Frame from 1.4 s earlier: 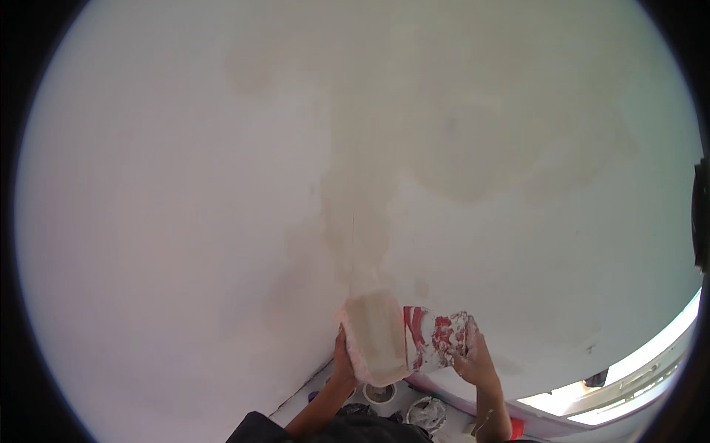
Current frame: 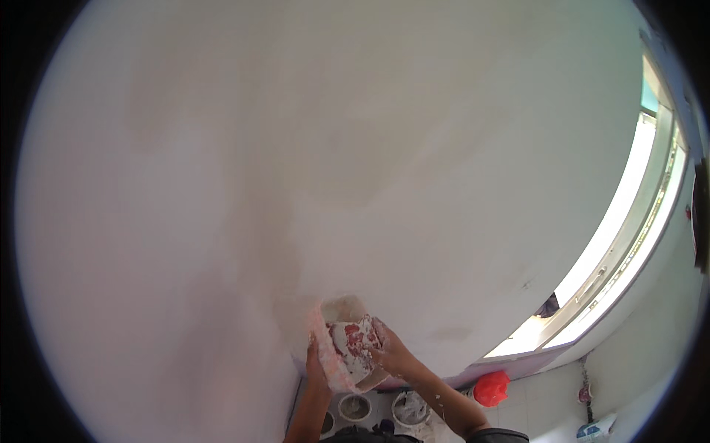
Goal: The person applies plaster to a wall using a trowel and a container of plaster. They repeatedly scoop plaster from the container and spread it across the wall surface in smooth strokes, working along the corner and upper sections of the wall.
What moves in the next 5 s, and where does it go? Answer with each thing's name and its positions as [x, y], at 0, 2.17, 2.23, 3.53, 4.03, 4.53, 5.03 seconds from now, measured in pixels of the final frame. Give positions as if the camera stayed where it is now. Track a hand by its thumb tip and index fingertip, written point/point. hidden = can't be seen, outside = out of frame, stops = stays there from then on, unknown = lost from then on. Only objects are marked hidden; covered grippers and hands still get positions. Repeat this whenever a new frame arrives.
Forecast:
pink plaster container: [342, 343] [426, 313] [429, 312] [441, 320] [425, 328] [443, 328] [432, 337]
red plaster trowel: [354, 346] [570, 63] [564, 58] hidden [586, 51] [617, 63] [600, 99]
left hand: [315, 329]/[330, 319] [386, 313]/[404, 299] [392, 312]/[411, 297] [414, 327]/[421, 308] [406, 329]/[399, 316] [427, 332]/[411, 315] [416, 340]/[403, 327]
right hand: [358, 345]/[361, 320] [581, 88]/[578, 73] [569, 78]/[566, 64] [576, 5]/[576, 7] [598, 79]/[590, 56] [621, 67]/[621, 62] [603, 110]/[593, 90]

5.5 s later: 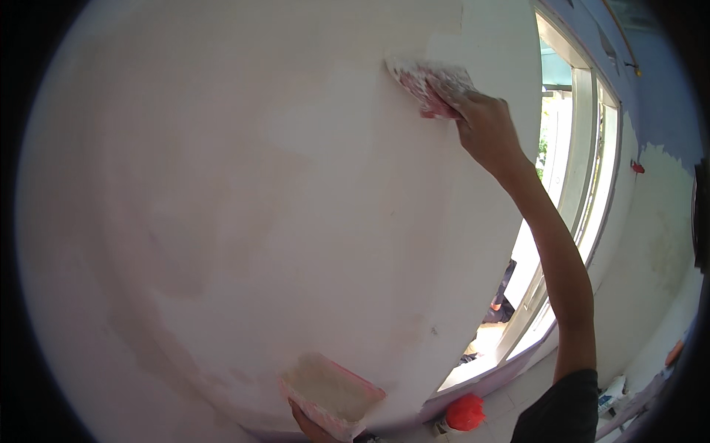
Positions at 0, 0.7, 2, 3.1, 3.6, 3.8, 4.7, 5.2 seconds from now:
pink plaster container: [333, 395] [327, 409] [327, 404] [260, 420] [257, 418] [259, 417] [270, 422] [255, 431]
red plaster trowel: [428, 85] [372, 67] [404, 38] [304, 139] [313, 84] [234, 215] [249, 163] [281, 248]
left hand: [296, 404]/[310, 385] [289, 414]/[305, 397] [289, 408]/[309, 392] [221, 415]/[240, 400] [220, 414]/[237, 401] [223, 417]/[239, 404] [232, 422]/[248, 406] [223, 430]/[237, 417]
right hand: [462, 108]/[437, 84] [401, 78]/[372, 69] [416, 72]/[389, 51] [329, 171]/[313, 149] [317, 113]/[328, 122] [271, 206]/[273, 207] [281, 165]/[281, 161] [302, 247]/[295, 226]

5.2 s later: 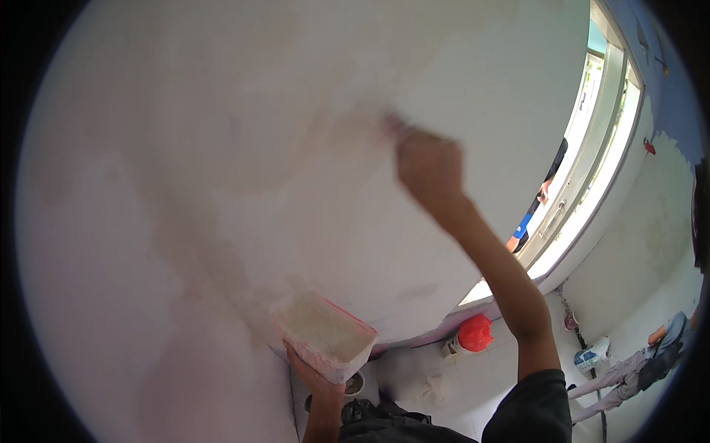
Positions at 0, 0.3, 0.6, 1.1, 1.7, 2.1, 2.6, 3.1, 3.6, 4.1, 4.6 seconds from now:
pink plaster container: [324, 336] [321, 334] [314, 337] [309, 334] [311, 327] [317, 330] [311, 347] [304, 350] [317, 351] [363, 309] [361, 317]
red plaster trowel: [393, 124] [424, 5] [390, 30] [560, 29] [353, 155] [376, 146] [337, 336] [322, 348] [341, 331] [493, 129] [406, 119]
left hand: [290, 342]/[303, 323] [285, 342]/[298, 322] [280, 341]/[294, 321] [270, 344]/[283, 324] [276, 334]/[287, 314] [284, 340]/[296, 317] [273, 358]/[279, 331] [274, 364]/[277, 338] [288, 351]/[292, 331] [318, 320]/[333, 300] [323, 324]/[336, 306]
right hand: [417, 124]/[408, 105] [442, 26]/[439, 23] [410, 54]/[402, 37] [533, 29]/[542, 25] [376, 148]/[371, 139] [389, 166]/[376, 149] [356, 343]/[346, 320] [336, 364]/[331, 341] [354, 328]/[344, 313] [500, 153]/[498, 128] [425, 138]/[417, 111]

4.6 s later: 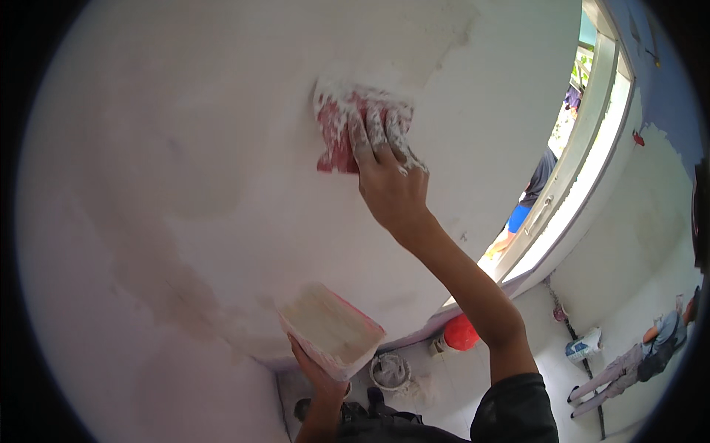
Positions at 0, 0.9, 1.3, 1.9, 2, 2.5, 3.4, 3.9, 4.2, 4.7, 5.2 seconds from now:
pink plaster container: [331, 330] [321, 304] [292, 308] [283, 352] [279, 352] [264, 355] [275, 352] [295, 343] [291, 349] [288, 362] [277, 369]
red plaster trowel: [359, 125] [355, 153] [289, 168] [237, 148] [211, 221] [358, 220] outside outside [292, 58] [470, 70] [189, 152]
left hand: [292, 340]/[305, 320] [279, 318]/[289, 292] [249, 326]/[259, 297] [248, 364]/[258, 339] [245, 370]/[253, 346] [236, 369]/[243, 344] [249, 363]/[254, 337] [263, 358]/[272, 333] [262, 361]/[271, 336] [257, 377]/[265, 351] [248, 383]/[256, 357]
right hand: [382, 145]/[371, 115] [375, 160]/[368, 142] [306, 194]/[291, 182] [257, 156]/[261, 140] [247, 215]/[235, 198] [382, 215]/[370, 197] [483, 23]/outside outside [329, 84]/[320, 64] [457, 84]/[461, 83] [217, 176]/[190, 149]

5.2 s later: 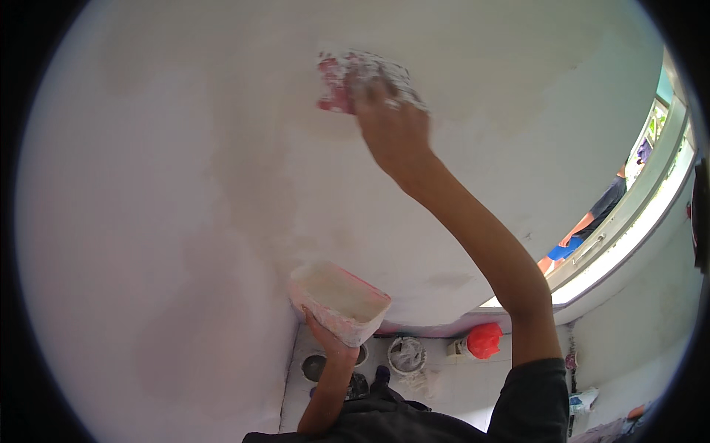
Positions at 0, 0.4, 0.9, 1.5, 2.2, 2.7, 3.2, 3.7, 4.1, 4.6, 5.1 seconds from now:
pink plaster container: [338, 302] [305, 314] [292, 311] [329, 277] [364, 280] [356, 286] [356, 282] [359, 284] [335, 289] [311, 293] [306, 283]
red plaster trowel: [361, 81] [364, 155] [295, 184] [534, 139] [523, 137] [597, 127] [540, 139] [584, 157] [450, 158] [529, 159] [425, 175]
left hand: [306, 308]/[320, 288] [271, 319]/[287, 298] [266, 306]/[278, 288] [301, 284]/[314, 264] [336, 281]/[352, 264] [327, 289]/[343, 272] [327, 284]/[342, 269] [329, 286]/[344, 270] [305, 290]/[319, 274] [278, 294]/[293, 276] [271, 286]/[286, 267]
right hand: [377, 109]/[364, 78] [375, 166]/[376, 140] [312, 186]/[310, 169] [552, 146]/[552, 145] [538, 142]/[533, 132] [583, 138]/[586, 124] [538, 157]/[536, 132] [576, 153]/[576, 152] [465, 165]/[465, 149] [515, 162]/[514, 162] [442, 182]/[440, 156]

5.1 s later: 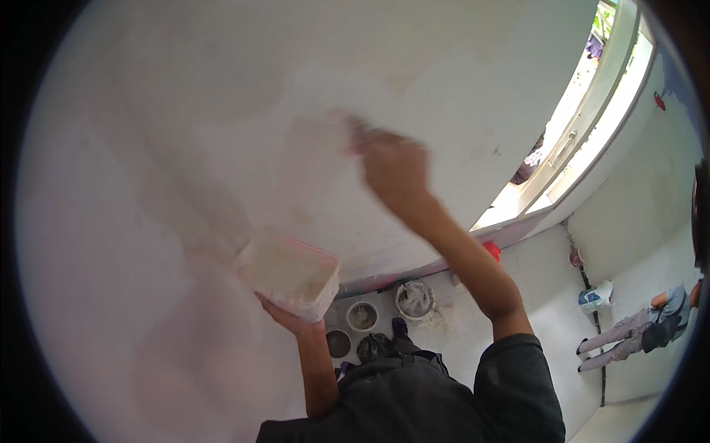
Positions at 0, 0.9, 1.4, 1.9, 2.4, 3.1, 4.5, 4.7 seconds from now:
pink plaster container: [288, 278] [297, 296] [299, 288] [302, 286] [307, 278] [313, 275] [380, 232] [363, 262]
red plaster trowel: [358, 134] [506, 68] [411, 116] [414, 91] [391, 137] [382, 103] [463, 170] [401, 224]
left hand: [258, 295]/[264, 270] [269, 309]/[275, 284] [272, 297]/[280, 275] [275, 296]/[282, 272] [278, 287]/[283, 265] [279, 291]/[288, 263] [342, 246]/[353, 222] [324, 276]/[328, 249]
right hand: [379, 134]/[368, 109] [497, 67]/[504, 81] [409, 142]/[408, 128] [415, 113]/[418, 114] [396, 152]/[393, 136] [398, 114]/[393, 90] [475, 182]/[468, 160] [417, 242]/[412, 228]

